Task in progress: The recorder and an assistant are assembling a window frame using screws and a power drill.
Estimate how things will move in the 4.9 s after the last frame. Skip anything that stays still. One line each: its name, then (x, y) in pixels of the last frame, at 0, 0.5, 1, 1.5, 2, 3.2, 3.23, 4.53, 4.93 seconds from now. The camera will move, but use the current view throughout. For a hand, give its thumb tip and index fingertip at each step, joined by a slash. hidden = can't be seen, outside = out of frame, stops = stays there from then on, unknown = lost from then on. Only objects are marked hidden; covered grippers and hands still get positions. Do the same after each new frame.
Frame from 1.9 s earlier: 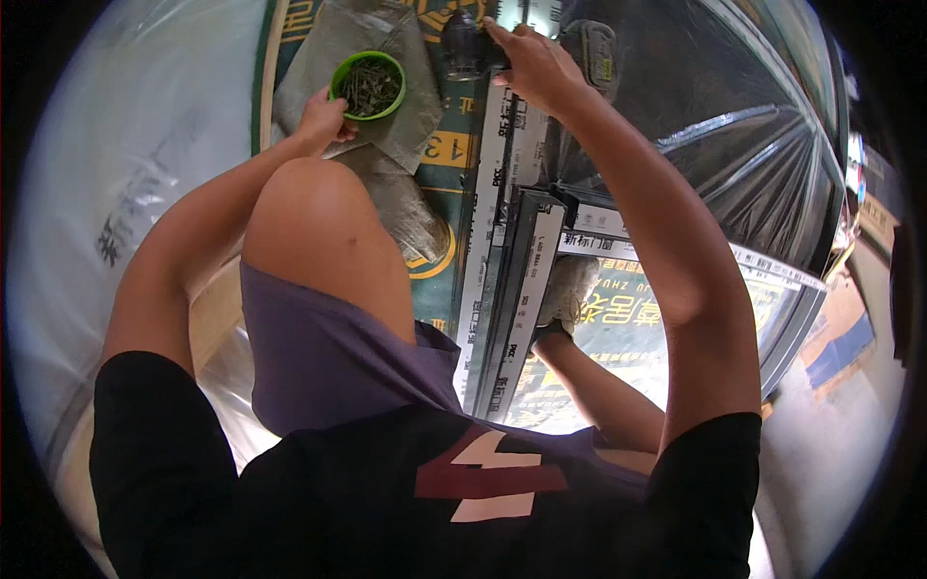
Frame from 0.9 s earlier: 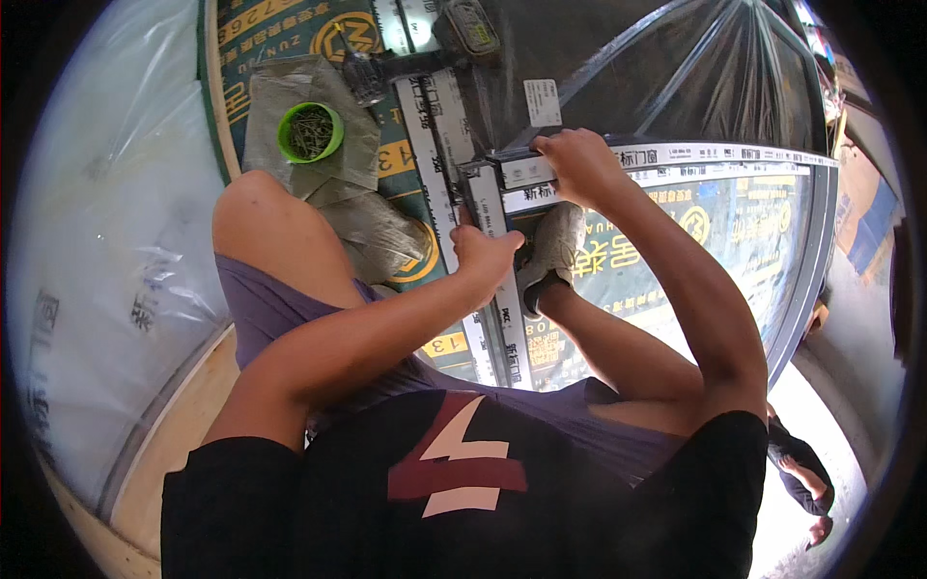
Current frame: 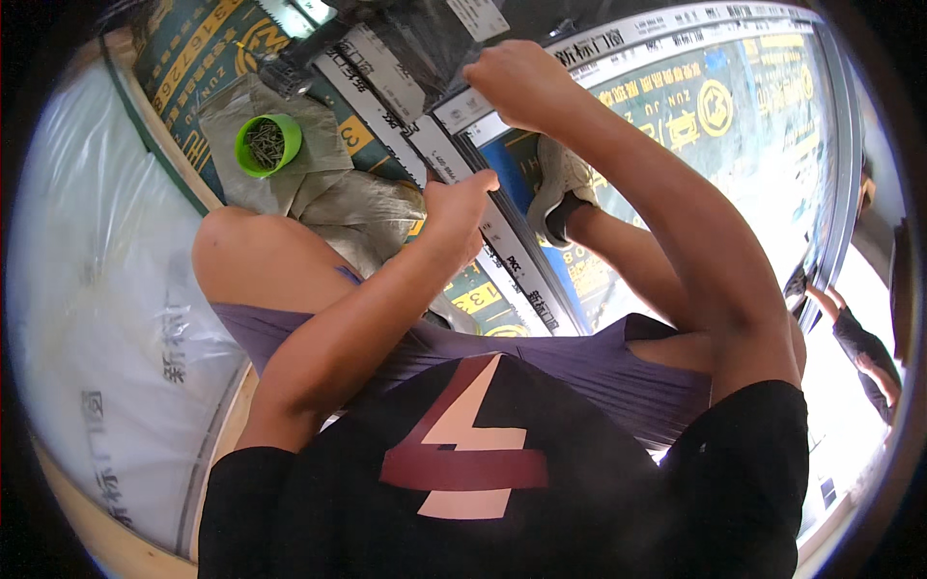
gray aluminum window frame with white tape: (490, 96) (486, 98) (511, 97) (507, 92) (518, 92) (469, 98) (468, 101) (509, 100) (517, 102)
left hand: (496, 174)/(471, 164) (501, 175)/(481, 171) (512, 171)/(456, 157) (509, 172)/(452, 164) (504, 163)/(440, 144) (504, 191)/(465, 169) (504, 191)/(466, 169) (519, 184)/(450, 161) (525, 179)/(449, 162)
right hand: (505, 87)/(489, 82) (497, 93)/(483, 80) (480, 142)/(467, 85) (438, 118)/(485, 87) (443, 48)/(455, 56) (444, 86)/(443, 88) (445, 85)/(444, 89) (443, 160)/(473, 97) (447, 159)/(470, 97)

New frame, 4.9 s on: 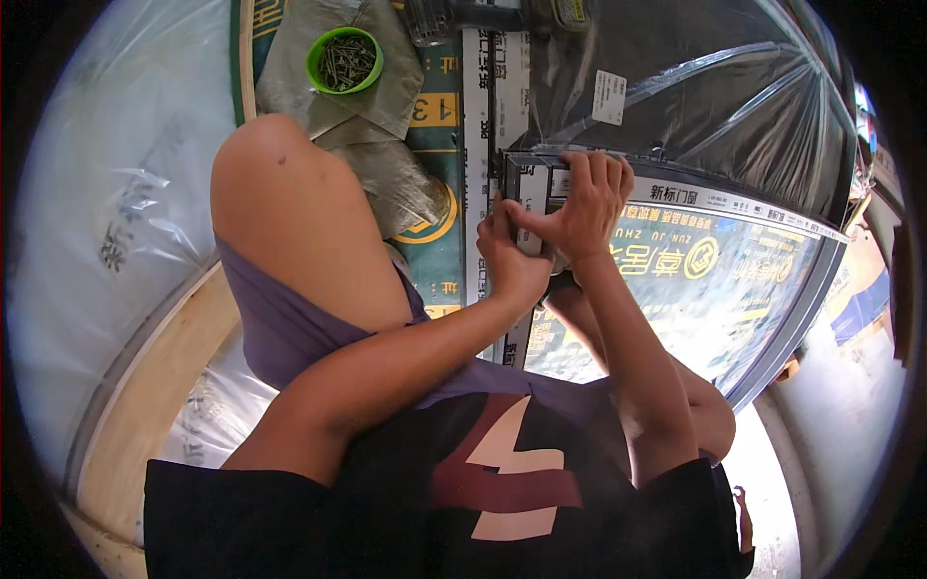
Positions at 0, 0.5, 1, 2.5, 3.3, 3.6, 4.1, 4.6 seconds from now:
gray aluminum window frame with white tape: (588, 184) (589, 186) (588, 180) (572, 140) (562, 142) (567, 140) (589, 147) (591, 150)
left hand: (546, 242)/(493, 191) (548, 245)/(494, 192) (540, 238)/(496, 188) (515, 255)/(483, 221) (504, 256)/(485, 232) (505, 255)/(483, 225) (531, 217)/(497, 164) (532, 221)/(484, 160)
right hand: (513, 195)/(567, 160) (509, 203)/(566, 159) (581, 207)/(595, 154) (580, 162)/(600, 120) (581, 158)/(600, 141) (582, 164)/(603, 138) (584, 171)/(617, 123) (587, 172)/(619, 127)

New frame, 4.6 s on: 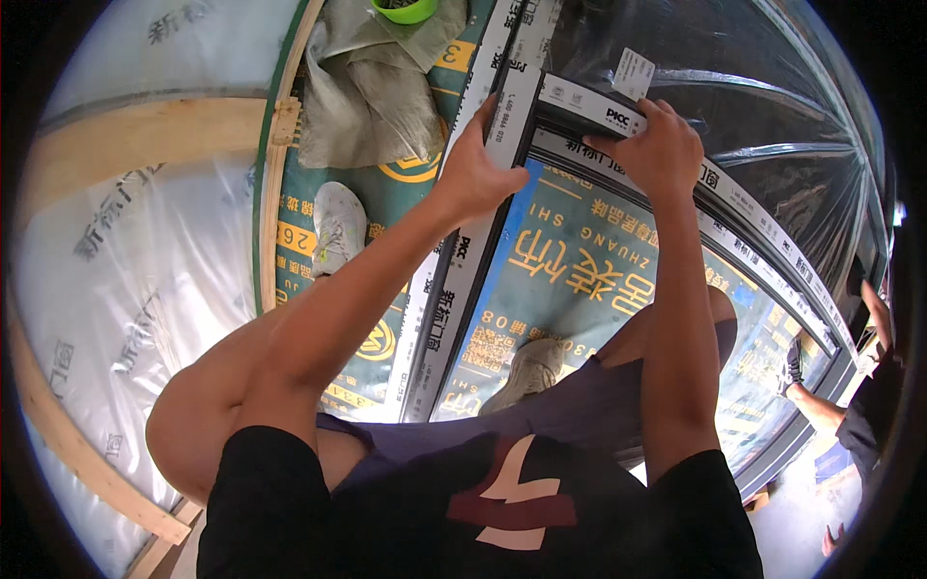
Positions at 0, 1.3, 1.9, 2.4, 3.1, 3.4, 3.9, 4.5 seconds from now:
left hand: (520, 166)/(490, 99) (527, 138)/(502, 72) (549, 92)/(511, 63) (548, 87)/(512, 75) (554, 93)/(511, 67) (564, 98)/(522, 71) (483, 56)/(479, 64) outside
right hand: (596, 138)/(639, 104) (563, 124)/(600, 86) (572, 125)/(602, 99) (569, 122)/(598, 98) (560, 138)/(598, 89) (534, 155)/(600, 85) (511, 155)/(598, 92) (505, 158)/(603, 103)

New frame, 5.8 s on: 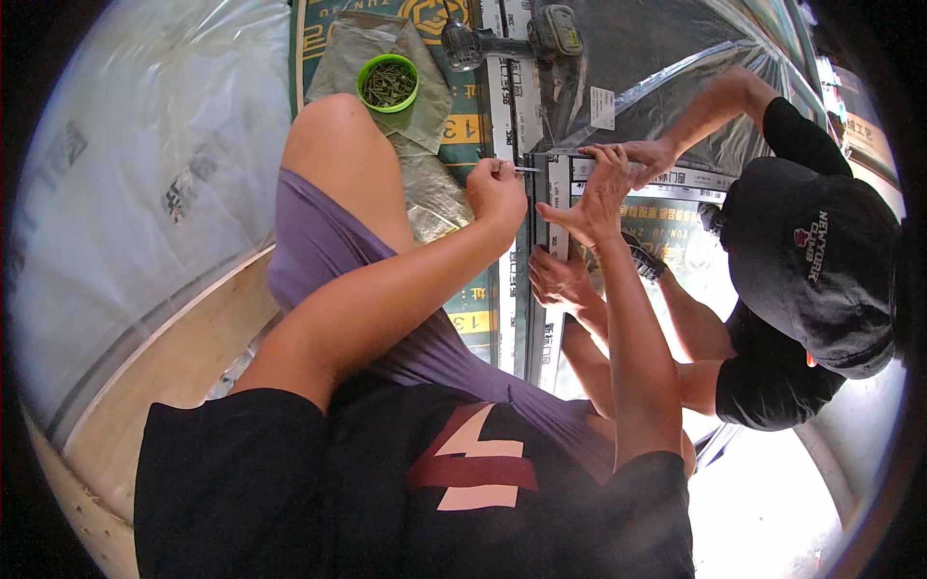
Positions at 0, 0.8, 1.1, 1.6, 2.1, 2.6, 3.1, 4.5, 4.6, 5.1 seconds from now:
cordless power drill: (507, 43) (507, 43) (507, 43) (507, 43) (507, 43) (507, 43) (507, 43) (440, 46) (424, 62) (441, 217)
left hand: (504, 160)/(505, 164) (535, 168)/(537, 168) (534, 168)/(536, 165) (530, 168)/(529, 166) (529, 164)/(529, 163) (532, 167)/(525, 175) (526, 157)/(521, 178) (442, 20)/(432, 19) (424, 12)/(425, 8) (446, 153)/(467, 171)

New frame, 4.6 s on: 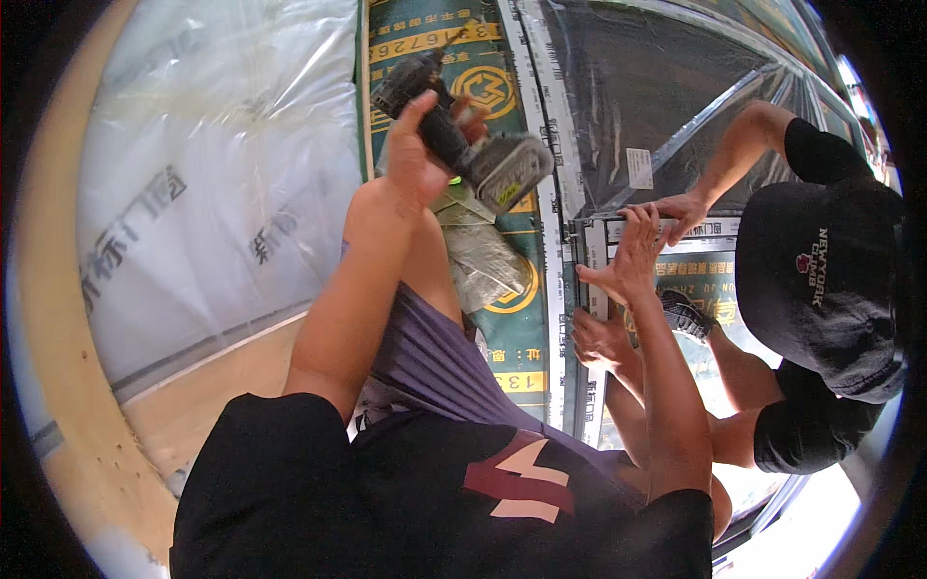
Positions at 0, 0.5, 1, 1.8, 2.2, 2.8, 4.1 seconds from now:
cordless power drill: (452, 140) (480, 276) (479, 306) (482, 301) (478, 296) (476, 296) (484, 294)
left hand: (447, 95)/(449, 90) (484, 219)/(505, 234) (488, 252)/(508, 268) (498, 249)/(515, 268) (493, 245)/(502, 264) (490, 246)/(500, 265) (504, 244)/(513, 264)

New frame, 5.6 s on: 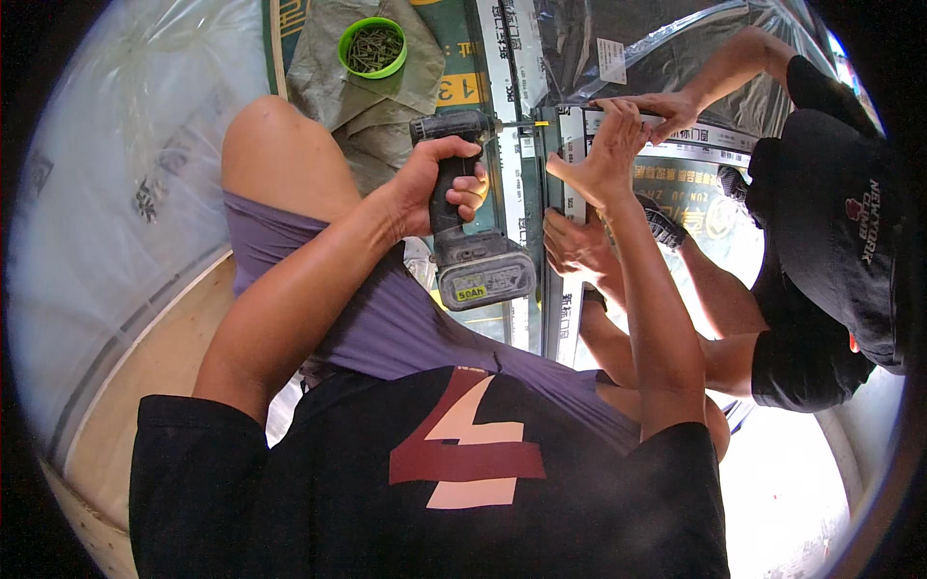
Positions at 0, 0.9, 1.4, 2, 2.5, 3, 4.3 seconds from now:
cordless power drill: (450, 207) (457, 206) (434, 148) (439, 123) (440, 125) (444, 130) (452, 139)
left hand: (475, 142)/(484, 165) (476, 140)/(488, 164) (461, 84)/(473, 108) (476, 74)/(475, 87) (475, 73)/(472, 84) (481, 80)/(479, 93) (494, 121)/(480, 111)
right hand: (555, 151)/(597, 98) (551, 149)/(598, 95) (565, 149)/(604, 145) (557, 157)/(552, 141) (544, 129)/(537, 125) (556, 130)/(549, 134) (591, 137)/(591, 147)

